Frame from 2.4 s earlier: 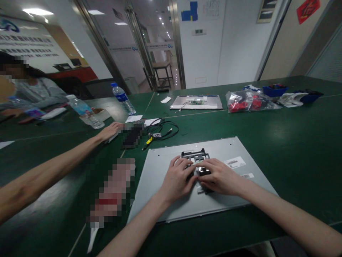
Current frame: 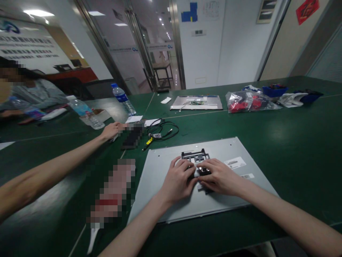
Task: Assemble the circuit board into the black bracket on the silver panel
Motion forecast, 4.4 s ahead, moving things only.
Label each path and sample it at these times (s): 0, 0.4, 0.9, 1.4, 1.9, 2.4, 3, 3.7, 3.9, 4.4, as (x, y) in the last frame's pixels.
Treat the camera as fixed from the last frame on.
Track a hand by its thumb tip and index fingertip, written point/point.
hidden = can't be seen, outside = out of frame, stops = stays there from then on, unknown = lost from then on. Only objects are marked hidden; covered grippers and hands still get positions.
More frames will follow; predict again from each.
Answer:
right hand: (202, 182)/(197, 181) (202, 183)/(198, 181) (202, 183)/(198, 182) (203, 181)/(201, 181) (207, 170)/(204, 165) (216, 163)/(213, 164) (212, 165)/(211, 165) (205, 176)/(202, 170) (204, 178)/(203, 176) (206, 179)/(204, 179)

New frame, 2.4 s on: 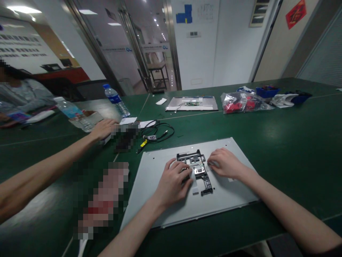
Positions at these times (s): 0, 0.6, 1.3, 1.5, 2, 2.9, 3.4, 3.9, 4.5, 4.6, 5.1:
right hand: (211, 165)/(209, 166) (208, 167)/(206, 168) (200, 179)/(198, 173) (200, 181)/(198, 179) (202, 182)/(200, 182) (204, 191)/(201, 194) (202, 189)/(200, 191) (201, 187)/(198, 188) (200, 181)/(199, 181) stops

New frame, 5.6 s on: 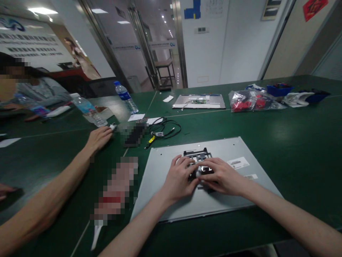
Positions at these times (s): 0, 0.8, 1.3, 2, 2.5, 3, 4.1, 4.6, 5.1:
right hand: (205, 182)/(200, 180) (205, 186)/(202, 184) (205, 186)/(201, 184) (206, 183)/(200, 182) (207, 180)/(205, 180) (216, 162)/(213, 161) (204, 177)/(199, 163) (204, 177)/(199, 161) (204, 174)/(200, 161)

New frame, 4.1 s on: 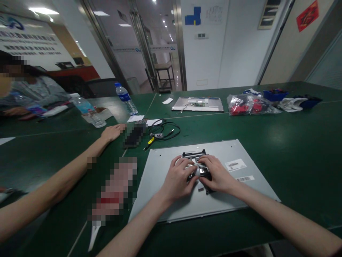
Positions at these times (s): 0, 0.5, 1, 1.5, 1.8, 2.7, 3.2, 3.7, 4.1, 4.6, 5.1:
right hand: (203, 178)/(198, 164) (203, 178)/(198, 162) (203, 175)/(198, 162) (203, 177)/(198, 162) (204, 174)/(199, 165) (204, 177)/(198, 174) (202, 187)/(197, 185) (202, 187)/(197, 184) (204, 186)/(199, 185) stops

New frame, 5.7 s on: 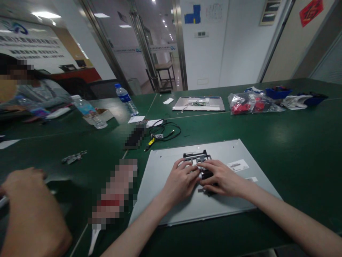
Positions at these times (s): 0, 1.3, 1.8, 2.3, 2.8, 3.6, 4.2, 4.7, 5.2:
left hand: (199, 178)/(202, 174) (200, 179)/(203, 173) (199, 179)/(202, 172) (199, 179)/(203, 172) (198, 177)/(200, 176) (199, 178)/(202, 174) (199, 179)/(202, 172) (197, 176)/(201, 172) (188, 171)/(190, 163)
right hand: (205, 187)/(200, 185) (206, 186)/(201, 184) (206, 185)/(201, 183) (206, 182)/(204, 181) (206, 179)/(204, 179) (206, 187)/(202, 185) (216, 163)/(212, 162) (215, 164)/(213, 163) (221, 165)/(217, 160)

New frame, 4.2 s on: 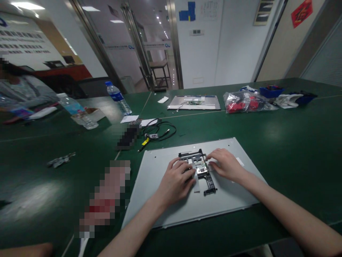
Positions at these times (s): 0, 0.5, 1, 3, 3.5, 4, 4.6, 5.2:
large silver panel with black bracket: (198, 180) (198, 180) (198, 180) hidden hidden (340, 168) (232, 214) (205, 206)
left hand: (194, 180)/(198, 173) (193, 177)/(196, 172) (183, 172)/(186, 164) unknown

